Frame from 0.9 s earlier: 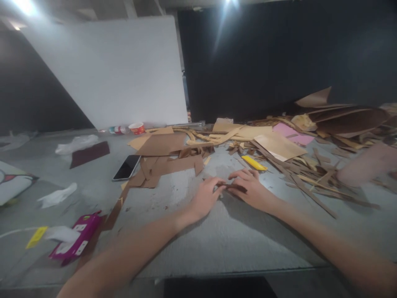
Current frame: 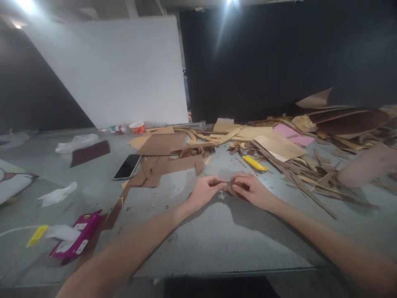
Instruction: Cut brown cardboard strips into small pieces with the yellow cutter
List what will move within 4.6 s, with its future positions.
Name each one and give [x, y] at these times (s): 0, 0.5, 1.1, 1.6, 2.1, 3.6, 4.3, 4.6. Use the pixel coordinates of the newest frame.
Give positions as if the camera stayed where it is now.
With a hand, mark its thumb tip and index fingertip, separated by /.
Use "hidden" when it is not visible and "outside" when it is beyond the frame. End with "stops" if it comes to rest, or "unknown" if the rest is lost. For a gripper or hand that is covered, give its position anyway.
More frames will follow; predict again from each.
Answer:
small brown cardboard piece: [231, 189] [231, 190] [235, 177] [244, 177] [249, 182] [241, 174] [237, 171] [237, 170]
left hand: [228, 185]/[226, 185] [227, 183]/[224, 192] [222, 174]/[218, 186] [225, 177]/[222, 188] [230, 181]/[225, 193] [224, 176]/[220, 187] [220, 174]/[217, 185] [221, 174]/[217, 186]
right hand: [231, 185]/[237, 195] [233, 186]/[238, 196] [243, 173]/[240, 166] [224, 193]/[225, 191] [227, 189]/[232, 199] [231, 183]/[233, 201] [233, 180]/[235, 196] [234, 179]/[236, 196]

